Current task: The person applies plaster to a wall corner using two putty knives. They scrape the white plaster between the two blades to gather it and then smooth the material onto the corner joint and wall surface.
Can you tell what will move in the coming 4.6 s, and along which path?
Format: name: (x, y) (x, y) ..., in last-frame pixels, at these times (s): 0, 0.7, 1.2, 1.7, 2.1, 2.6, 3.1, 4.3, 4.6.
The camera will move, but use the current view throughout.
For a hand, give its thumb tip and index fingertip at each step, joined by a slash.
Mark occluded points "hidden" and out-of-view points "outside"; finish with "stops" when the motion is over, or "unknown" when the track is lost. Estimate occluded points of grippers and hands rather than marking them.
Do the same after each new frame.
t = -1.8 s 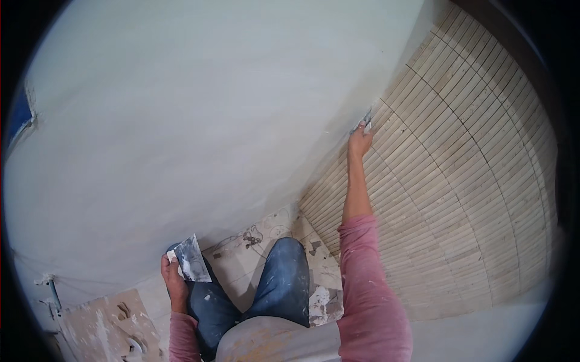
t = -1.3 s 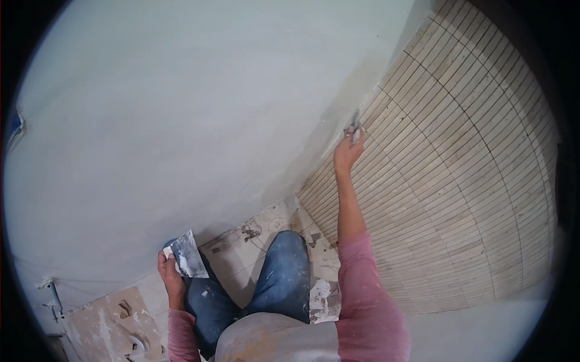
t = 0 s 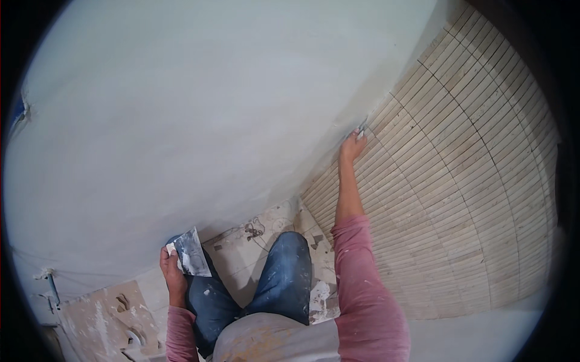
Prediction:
metal putty blade: (359, 129) (359, 139) (352, 127) (362, 128) (321, 138) (355, 135) (338, 148) (353, 137) (339, 133)
right hand: (356, 128)/(357, 128) (357, 141)/(362, 137) (348, 131)/(357, 121) (359, 130)/(367, 125) (326, 143)/(333, 129) (352, 137)/(359, 133) (333, 151)/(339, 142) (352, 135)/(351, 136) (333, 132)/(340, 128)

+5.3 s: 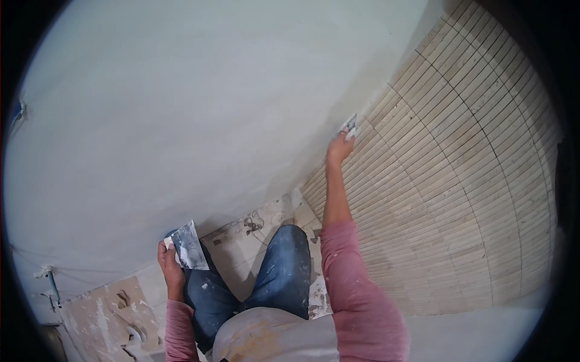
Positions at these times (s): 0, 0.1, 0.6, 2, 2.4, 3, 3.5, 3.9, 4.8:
metal putty blade with plaster: (188, 246) (187, 246) (188, 245) (187, 246) (187, 247) (187, 244) (189, 245) (189, 246) (213, 235)
metal putty blade: (347, 129) (331, 129) (349, 136) (341, 142) (315, 158) (330, 150) (383, 78) (399, 65) (262, 201)
left hand: (171, 242)/(175, 240) (171, 242)/(175, 240) (170, 241)/(174, 240) (170, 242)/(175, 239) (171, 242)/(175, 239) (171, 241)/(175, 239) (173, 240)/(177, 238) (172, 242)/(175, 239) (194, 240)/(192, 232)
right hand: (344, 127)/(344, 128) (333, 131)/(335, 126) (347, 136)/(348, 135) (337, 141)/(341, 141) (312, 159)/(315, 149) (337, 140)/(333, 141) (386, 63)/(378, 63) (399, 71)/(399, 55) (262, 215)/(266, 200)

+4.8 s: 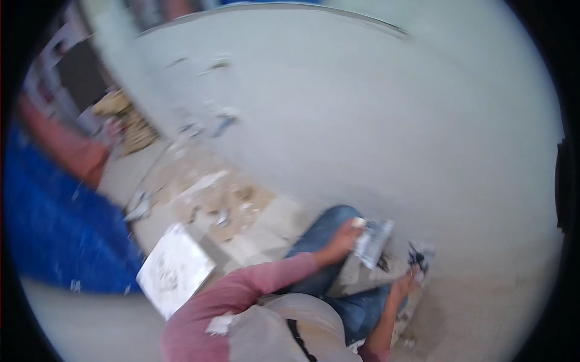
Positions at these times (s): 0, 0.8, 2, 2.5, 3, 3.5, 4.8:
metal putty blade with plaster: (372, 242) (370, 237) (346, 234) stops
metal putty blade: (420, 258) (409, 248) (391, 267) stops
left hand: (359, 230)/(361, 224) (360, 221)/(365, 217) (340, 220)/(345, 219) stops
right hand: (410, 266)/(422, 260) (416, 249)/(414, 240) (408, 269)/(397, 259) stops

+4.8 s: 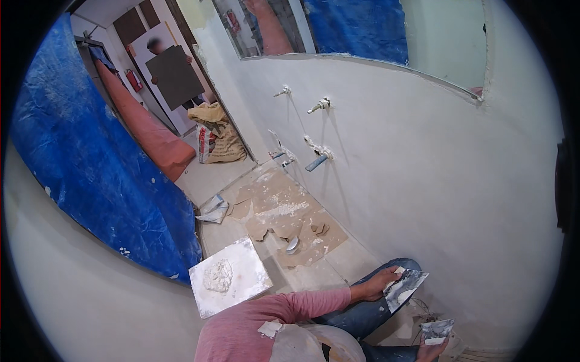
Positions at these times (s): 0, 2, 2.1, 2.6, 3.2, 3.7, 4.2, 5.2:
metal putty blade with plaster: (404, 288) (404, 287) (404, 287) (404, 287) (404, 288) (405, 288) (391, 280) (417, 289)
metal putty blade: (437, 331) (437, 332) (437, 331) (435, 332) (436, 335) (436, 334) (438, 338) (452, 326)
left hand: (401, 273)/(406, 271) (401, 273)/(407, 272) (401, 274)/(406, 272) (401, 273)/(406, 272) (401, 275)/(408, 273) (402, 274)/(409, 273) (389, 267)/(400, 269) (418, 270)/(425, 268)
right hand: (449, 333)/(445, 324) (444, 331)/(444, 323) (443, 331)/(443, 324) (449, 334)/(444, 325) (445, 341)/(442, 330) (443, 335)/(440, 325) (446, 353)/(449, 336) (451, 342)/(459, 328)

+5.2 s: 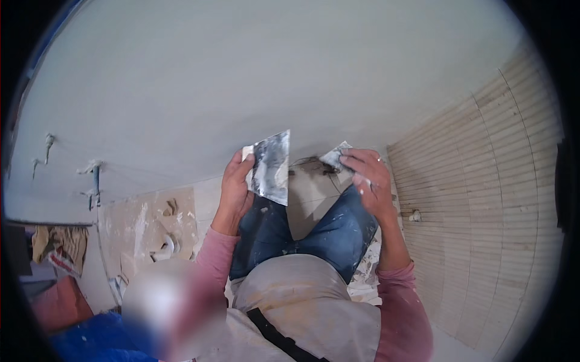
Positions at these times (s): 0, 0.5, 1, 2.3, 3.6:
metal putty blade with plaster: (269, 167) (270, 171) (289, 149) (282, 166) (282, 186)
metal putty blade: (341, 158) (316, 140) (316, 161) (342, 166) (328, 233)
left hand: (248, 154)/(255, 145) (253, 155)/(257, 147) (276, 145)/(274, 135) (267, 154)/(274, 148) (268, 172)/(275, 169)
right hand: (359, 169)/(351, 152) (322, 163)/(313, 143) (318, 184)/(310, 165) (359, 155)/(343, 153) (338, 242)/(332, 225)

